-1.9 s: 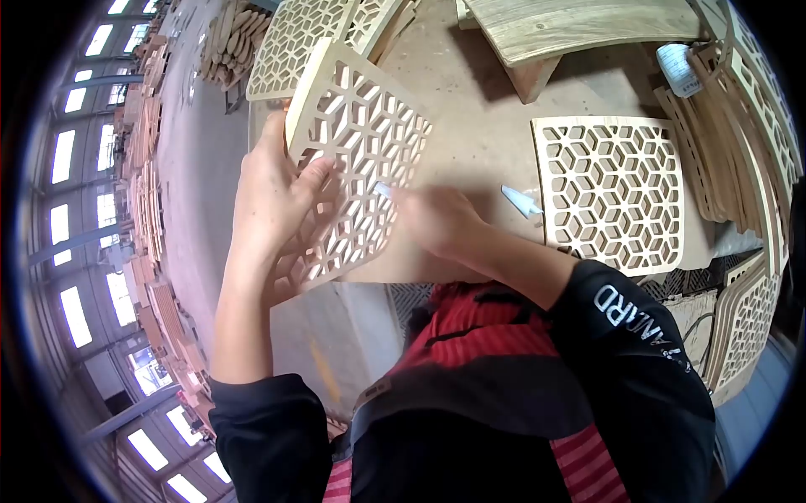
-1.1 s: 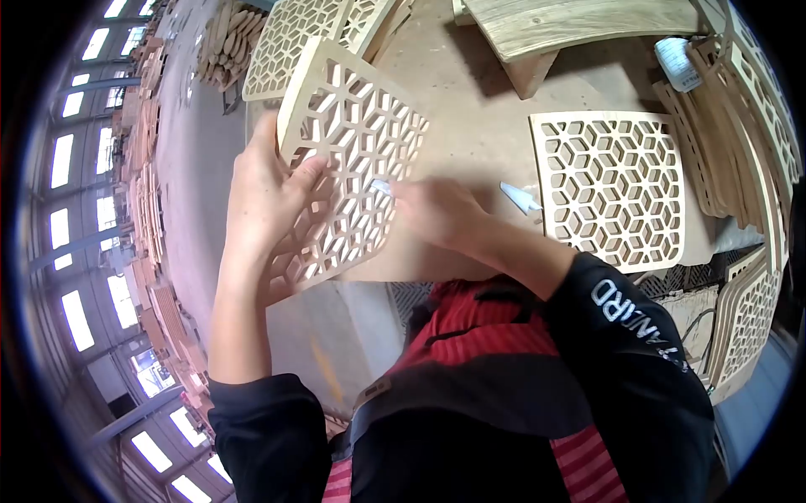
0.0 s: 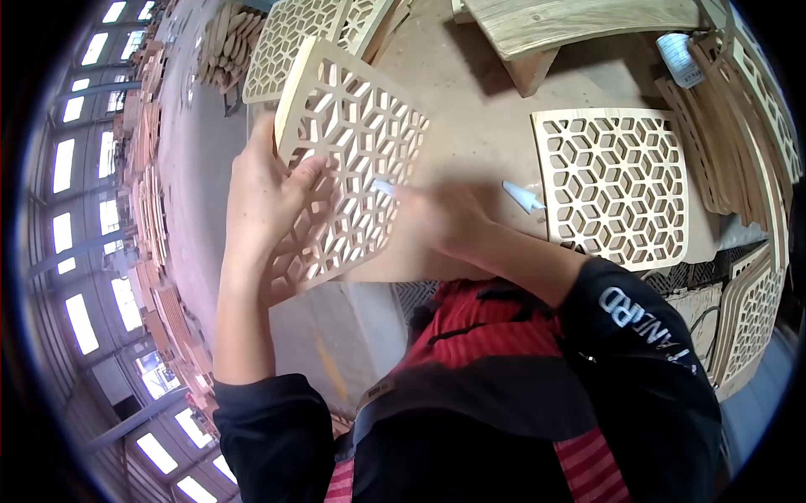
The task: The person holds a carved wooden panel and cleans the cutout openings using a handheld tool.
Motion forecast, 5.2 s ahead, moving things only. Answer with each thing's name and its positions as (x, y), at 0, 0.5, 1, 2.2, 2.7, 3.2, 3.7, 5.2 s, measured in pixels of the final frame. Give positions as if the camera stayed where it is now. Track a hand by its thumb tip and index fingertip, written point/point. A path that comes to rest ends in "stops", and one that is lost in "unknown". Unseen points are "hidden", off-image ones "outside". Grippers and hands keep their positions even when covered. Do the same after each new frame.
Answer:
carved wooden lattice panel: (345, 167) (342, 163) (343, 159) (343, 158) (341, 158) (342, 158) (341, 159) (327, 159)
pale blue flat sanding file: (389, 190) (382, 190) (402, 196) (420, 190) (399, 191) (385, 187) (370, 177) (335, 189)
left hand: (319, 159)/(303, 131) (314, 154)/(300, 127) (317, 150)/(303, 125) (315, 149)/(303, 125) (319, 146)/(301, 122) (319, 149)/(302, 119) (318, 149)/(299, 114) (312, 153)/(292, 129)
right hand: (404, 205)/(397, 196) (395, 204)/(392, 197) (414, 206)/(412, 204) (459, 221)/(444, 198) (422, 216)/(414, 200) (406, 209)/(395, 191) (390, 192)/(374, 173) (364, 204)/(357, 188)

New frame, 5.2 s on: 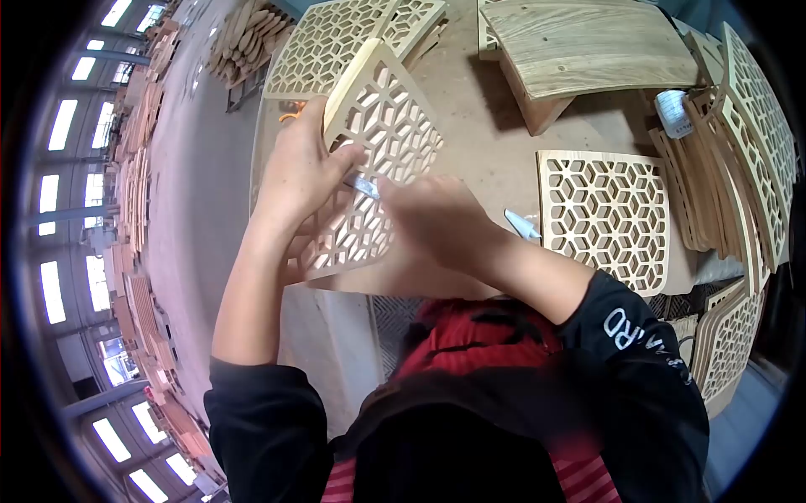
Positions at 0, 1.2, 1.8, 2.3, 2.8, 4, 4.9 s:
pale blue flat sanding file: (369, 190) (366, 185) (402, 214) (396, 208) (373, 187) (453, 210) (390, 206)
left hand: (360, 151)/(342, 125) (362, 157)/(346, 123) (363, 153)/(350, 121) (364, 157)/(350, 123) (366, 155)/(356, 125) (346, 214)/(309, 202) (342, 206)/(305, 207)
right hand: (394, 208)/(390, 192) (392, 201)/(389, 199) (429, 240)/(434, 238) (409, 228)/(415, 226) (389, 205)/(394, 200) (499, 252)/(482, 215) (421, 236)/(410, 218)

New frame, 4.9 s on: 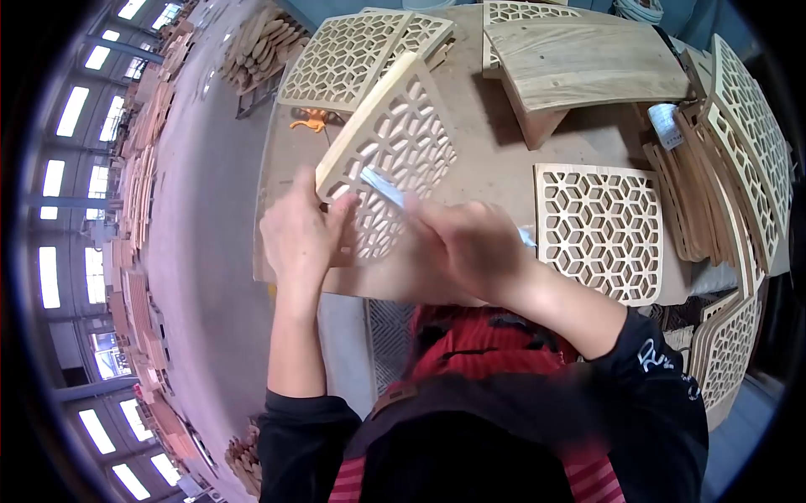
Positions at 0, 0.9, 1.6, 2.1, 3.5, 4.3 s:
carved wooden lattice panel: (388, 160) (395, 151) (403, 155) (392, 155) (381, 150) (369, 158)
pale blue flat sanding file: (397, 197) (379, 169) (409, 198) (446, 247) (402, 207) (453, 223)
left hand: (352, 199)/(318, 197) (341, 191)/(321, 181) (356, 195)/(324, 190) (350, 181)/(324, 173) (346, 198)/(319, 168) (310, 206)/(296, 188)
right hand: (424, 225)/(415, 210) (411, 208)/(395, 170) (433, 231)/(423, 215) (486, 271)/(467, 249) (454, 234)/(433, 215) (486, 247)/(475, 230)

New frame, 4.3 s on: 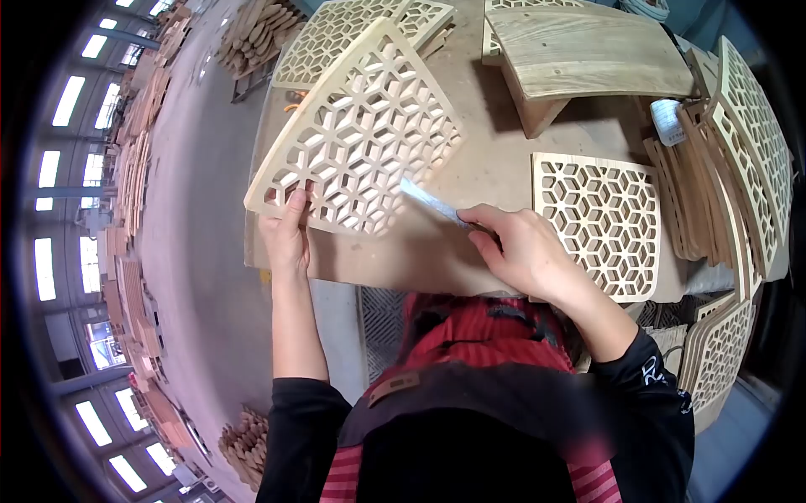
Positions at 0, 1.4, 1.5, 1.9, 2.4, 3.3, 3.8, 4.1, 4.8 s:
carved wooden lattice panel: (361, 141) (391, 158) (391, 158) (389, 154) (394, 142) (403, 139) stops
pale blue flat sanding file: (446, 210) (440, 225) (438, 222) (425, 212) (411, 204) (403, 198) (389, 185) (396, 187) (411, 203)
left hand: (299, 190)/(285, 172) (338, 228)/(320, 203) (338, 228)/(321, 204) (337, 228)/(307, 201) (368, 154)/(342, 134) (373, 161)/(348, 151) stops
right hand: (480, 236)/(469, 217) (482, 253)/(470, 234) (482, 252)/(469, 232) (451, 239)/(443, 221) (441, 235)/(430, 217) (432, 234)/(417, 208) (406, 207)/(399, 190) (420, 214)/(409, 198) (436, 225)/(429, 220)

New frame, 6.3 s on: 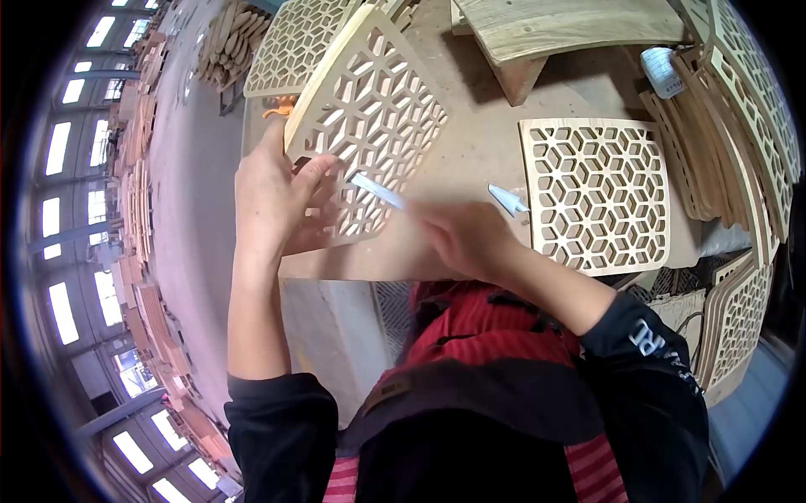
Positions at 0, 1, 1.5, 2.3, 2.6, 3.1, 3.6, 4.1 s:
pale blue flat sanding file: (392, 199) (361, 215) (371, 196) (333, 197) (351, 205) (332, 200) (346, 217) (364, 222)
left hand: (332, 159)/(302, 144) (315, 152)/(292, 145) (314, 150)/(296, 129) (319, 158)/(301, 144) stops
right hand: (425, 227)/(413, 212) (408, 236)/(387, 220) (425, 208)/(414, 197) (353, 221)/(353, 211) (374, 229)/(375, 221) (342, 220)/(349, 211) (362, 241)/(369, 234) (392, 249)/(394, 239)

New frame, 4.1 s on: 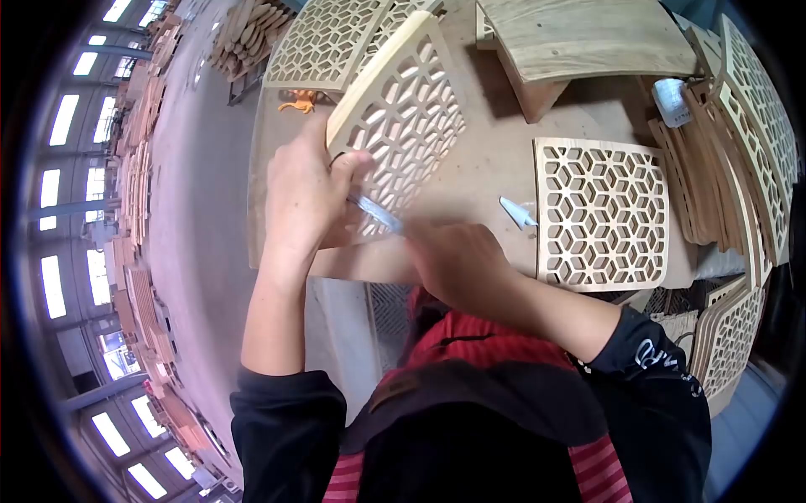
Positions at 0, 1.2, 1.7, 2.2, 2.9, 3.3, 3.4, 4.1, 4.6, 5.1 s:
carved wooden lattice panel: (393, 130) (395, 126) (377, 131) (366, 137) (379, 140) (381, 140) (372, 138) stops
pale blue flat sanding file: (388, 220) (387, 211) (463, 265) (449, 231) (407, 238) (371, 215) (374, 222) (373, 213) (375, 215) (385, 219)
left hand: (359, 155)/(338, 140) (361, 151)/(338, 142) (339, 137)/(321, 121) (302, 173)/(296, 155) (328, 199)/(309, 183) (334, 200)/(311, 191) (327, 195)/(304, 189) stops
right hand: (414, 249)/(416, 239) (408, 245)/(407, 230) (484, 278)/(484, 267) (485, 266)/(481, 243) (441, 264)/(440, 252) (392, 236)/(395, 233) (397, 245)/(400, 243) (384, 238)/(390, 232) (390, 239)/(393, 229) (406, 239)/(407, 237)

